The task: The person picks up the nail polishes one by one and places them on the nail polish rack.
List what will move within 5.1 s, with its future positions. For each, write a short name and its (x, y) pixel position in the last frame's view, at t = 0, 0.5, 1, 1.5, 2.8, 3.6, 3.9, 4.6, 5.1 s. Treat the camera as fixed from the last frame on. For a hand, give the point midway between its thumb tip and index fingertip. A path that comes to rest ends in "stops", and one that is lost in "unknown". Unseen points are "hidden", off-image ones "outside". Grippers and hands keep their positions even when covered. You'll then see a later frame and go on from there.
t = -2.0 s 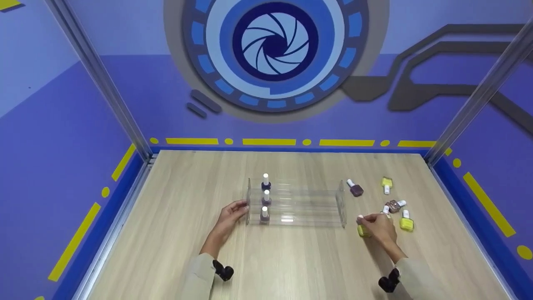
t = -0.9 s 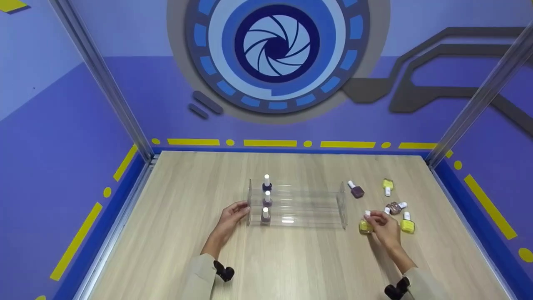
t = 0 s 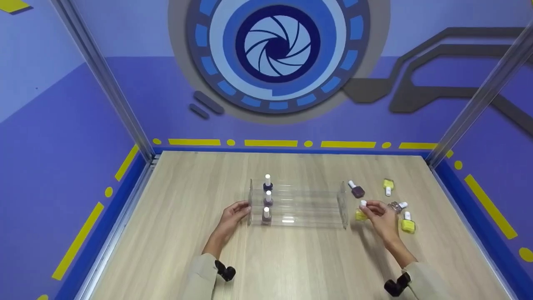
yellow nail polish bottle with white cap: (361, 212) (350, 206) (341, 201) (334, 198) (311, 180) (304, 186) stops
right hand: (364, 208) (354, 202) (346, 198) (338, 194) (315, 178) (308, 184) (306, 185) (316, 177) (363, 166)

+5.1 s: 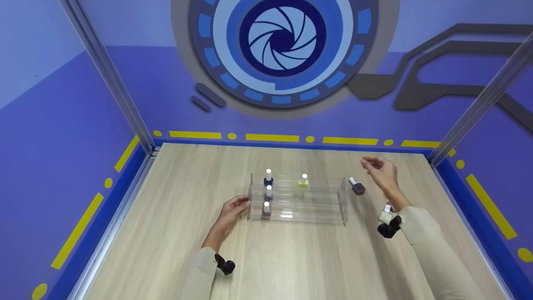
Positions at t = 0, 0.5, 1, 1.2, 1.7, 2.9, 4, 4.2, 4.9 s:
yellow nail polish bottle with white cap: (408, 221) (408, 221) (408, 221) (408, 221) (407, 223) (408, 215) (373, 200) (365, 198) (346, 193)
right hand: (365, 163) (405, 176) (418, 209) (415, 216) (410, 219) (413, 210) (379, 196) (371, 194) (351, 190)

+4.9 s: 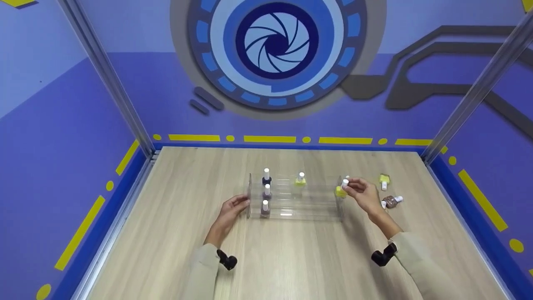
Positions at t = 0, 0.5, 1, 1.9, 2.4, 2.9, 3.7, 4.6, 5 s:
yellow nail polish bottle with white cap: (341, 189) (331, 189) (321, 189) (308, 191) (305, 192) (301, 194) stops
right hand: (347, 187) (336, 187) (326, 188) (313, 191) (309, 191) (306, 195) (329, 188) (389, 189) (383, 186)

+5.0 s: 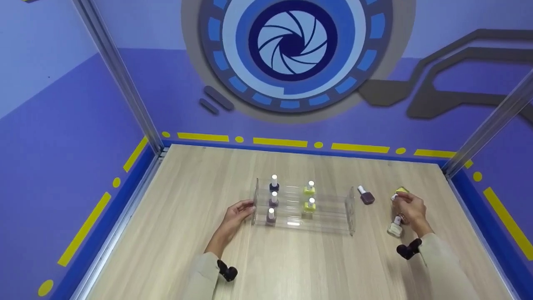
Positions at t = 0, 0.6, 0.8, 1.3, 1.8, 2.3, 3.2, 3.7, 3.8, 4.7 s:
yellow nail polish bottle with white cap: (400, 193) (398, 195) (398, 195) (398, 198) (396, 199) (401, 198) (407, 201) (402, 199) (399, 199) (369, 203)
right hand: (399, 200) (401, 199) (401, 199) (400, 198) (394, 199) (400, 198) (415, 199) (408, 197) (405, 196) (375, 199)

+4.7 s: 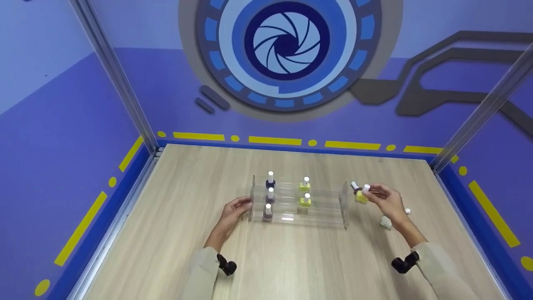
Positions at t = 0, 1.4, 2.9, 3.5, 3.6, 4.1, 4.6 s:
yellow nail polish bottle with white cap: (362, 195) (329, 207) (305, 217) stops
right hand: (368, 193) (333, 207) (309, 216) (307, 217) (308, 217) (334, 210) (379, 210)

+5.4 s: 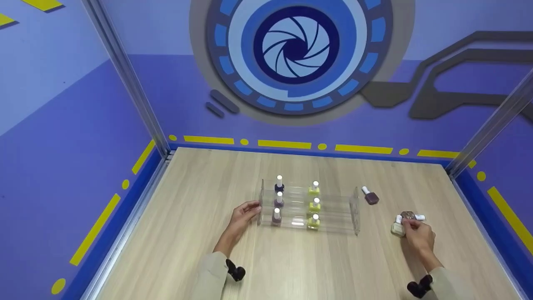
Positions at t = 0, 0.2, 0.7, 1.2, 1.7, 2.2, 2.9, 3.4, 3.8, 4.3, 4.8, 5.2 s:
pale green nail polish bottle with white cap: (397, 227) (395, 228) (392, 230) (389, 227) (383, 225) (379, 216) (373, 207) (364, 200) (358, 195) (352, 187) (347, 188) (345, 191)
right hand: (407, 225) (402, 224) (395, 227) (394, 221) (388, 219) (383, 210) (377, 203) (369, 195) (364, 191) (356, 184) (352, 186) (350, 190)

